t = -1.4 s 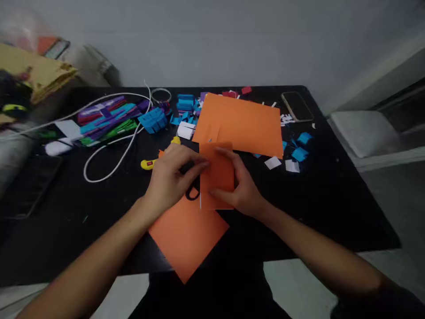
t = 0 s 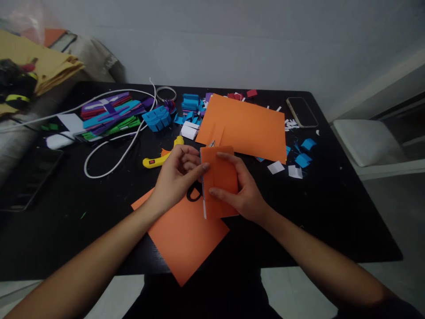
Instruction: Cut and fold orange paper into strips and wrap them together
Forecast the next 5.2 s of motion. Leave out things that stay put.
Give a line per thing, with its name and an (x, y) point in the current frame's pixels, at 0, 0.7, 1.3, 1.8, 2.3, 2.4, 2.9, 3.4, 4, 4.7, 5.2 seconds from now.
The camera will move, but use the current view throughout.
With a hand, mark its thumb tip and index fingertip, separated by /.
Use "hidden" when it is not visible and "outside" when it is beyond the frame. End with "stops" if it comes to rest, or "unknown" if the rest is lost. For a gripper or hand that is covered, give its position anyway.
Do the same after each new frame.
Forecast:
orange paper booklet: (220, 182) (221, 183) (216, 177) (214, 177) (213, 178) (214, 178) (215, 178) (213, 180) (213, 179) (247, 156) (243, 157)
left hand: (210, 165)/(198, 156) (211, 171)/(196, 158) (211, 171)/(202, 176) (213, 175)/(207, 179) (209, 171)/(206, 175) (208, 170)/(206, 176) (217, 186)/(213, 177) (211, 175)/(208, 176) (212, 173)/(203, 181) (203, 174)/(206, 174) (205, 177)/(209, 176)
right hand: (210, 191)/(218, 157) (212, 191)/(220, 156) (207, 197)/(216, 161) (206, 199)/(215, 171) (205, 202)/(213, 173) (205, 203)/(214, 173) (204, 200)/(211, 173) (203, 203)/(209, 173) (203, 202)/(208, 173) (239, 154)/(249, 143) (239, 158)/(237, 148)

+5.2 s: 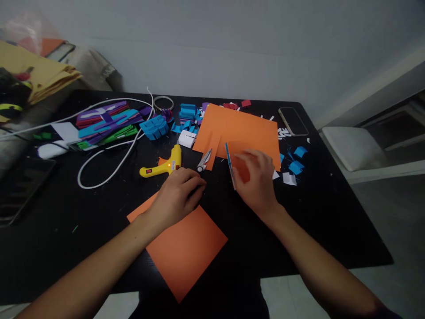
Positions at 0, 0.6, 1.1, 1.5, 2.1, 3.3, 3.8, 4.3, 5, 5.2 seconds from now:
orange paper strip: (212, 152) (212, 152) (211, 150) (211, 151) (215, 160) (212, 190) (207, 197) (206, 201) (208, 197) (206, 183)
black-handled scissors: (200, 170) (200, 170) (198, 168) (198, 168) (191, 165) (192, 171) stops
left hand: (203, 186)/(207, 184) (202, 186)/(207, 178) (204, 187)/(205, 175) (204, 188)/(205, 177) (201, 183)/(198, 172) (204, 180)/(207, 185) (216, 198)/(210, 197) (213, 192)/(212, 204) (211, 188)/(207, 206) (207, 186)/(205, 186)
right hand: (236, 167)/(233, 157) (210, 186)/(204, 173) (210, 184)/(205, 172) (211, 185)/(204, 168) (212, 186)/(208, 182) (221, 179)/(226, 171) (213, 193)/(218, 188) (213, 198)/(217, 189) (215, 190)/(217, 182) (220, 179)/(224, 177)

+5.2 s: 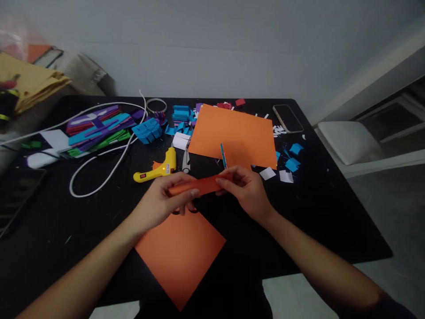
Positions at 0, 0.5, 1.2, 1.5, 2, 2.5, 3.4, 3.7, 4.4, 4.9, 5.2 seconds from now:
orange paper strip: (201, 186) (198, 178) (193, 207) (196, 200) (199, 197) (200, 199) (187, 215) (187, 215) (185, 217) (188, 218) (187, 223)
left hand: (201, 188)/(200, 188) (185, 179)/(190, 180) (203, 196)/(198, 198) (208, 201)/(205, 206) (208, 197)/(205, 209) (210, 200)/(204, 208) (209, 192)/(205, 200) (208, 192)/(204, 200) (207, 193)/(205, 201) (206, 192)/(203, 200) (209, 195)/(205, 205)
right hand: (215, 181)/(219, 179) (222, 177)/(221, 176) (207, 199)/(211, 189) (209, 192)/(212, 183) (206, 195)/(211, 189) (207, 194)/(207, 184) (208, 191)/(207, 193) (210, 192)/(209, 194) (207, 195)/(208, 198) stops

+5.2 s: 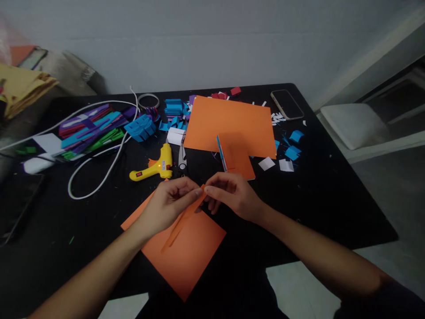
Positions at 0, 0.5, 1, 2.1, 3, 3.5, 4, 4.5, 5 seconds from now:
orange paper booklet: (236, 158) (236, 158) (236, 158) (236, 158) (236, 158) (236, 158) (236, 158) (234, 160) (232, 166)
orange paper strip: (184, 219) (193, 171) (205, 200) (211, 220) (185, 183) (200, 203) (200, 192) (193, 179) (195, 184)
left hand: (205, 190)/(202, 199) (174, 168)/(172, 177) (199, 185)/(193, 192) (204, 192)/(198, 209) (164, 161)/(165, 168) (196, 194)/(199, 190) (195, 188)/(193, 198) (193, 177)/(195, 184) (198, 181)/(196, 187)
right hand: (201, 190)/(205, 193) (220, 166)/(223, 174) (197, 199)/(199, 206) (202, 187)/(204, 194) (200, 191)/(205, 199) (202, 201)/(205, 205) (213, 170)/(220, 179) (233, 158)/(241, 144) (226, 162)/(228, 154)

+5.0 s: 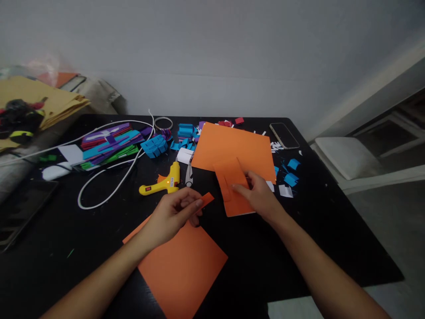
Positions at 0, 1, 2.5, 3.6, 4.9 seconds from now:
orange paper booklet: (236, 188) (224, 195) (207, 220) (208, 223) (207, 228)
orange paper strip: (201, 203) (189, 221) (189, 188) (202, 196) (195, 197)
left hand: (205, 201)/(202, 206) (207, 204)/(201, 211) (201, 210)/(199, 192) (201, 205)/(199, 207) (202, 214)/(180, 203)
right hand: (231, 183)/(232, 176) (218, 194)/(229, 178) (212, 222)/(204, 198) (211, 225)/(203, 201) (215, 217)/(203, 209)

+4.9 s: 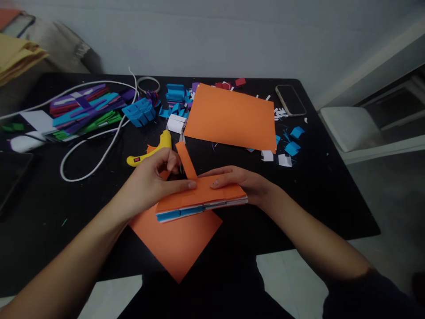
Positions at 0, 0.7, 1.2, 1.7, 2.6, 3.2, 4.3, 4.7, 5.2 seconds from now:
orange paper booklet: (201, 196) (205, 193) (206, 193) (206, 194) (204, 197) (205, 196) (204, 184) (206, 174) (203, 176)
orange paper strip: (188, 167) (197, 168) (200, 169) (201, 170) (199, 167) (201, 165) (205, 158) (202, 144) (195, 149)
left hand: (195, 183)/(171, 173) (188, 180)/(208, 181) (187, 185)/(206, 179) (184, 186)/(205, 178) (183, 179)/(204, 178) (185, 184)/(207, 191) (195, 198)/(205, 191) (192, 196)/(208, 190) (190, 176)/(186, 142)
right hand: (210, 186)/(197, 179) (213, 181)/(199, 177) (215, 181)/(200, 178) (215, 181)/(200, 177) (214, 187)/(199, 179) (213, 185)/(203, 175) (205, 181)/(206, 165) (211, 177)/(208, 158) (212, 187)/(209, 166)

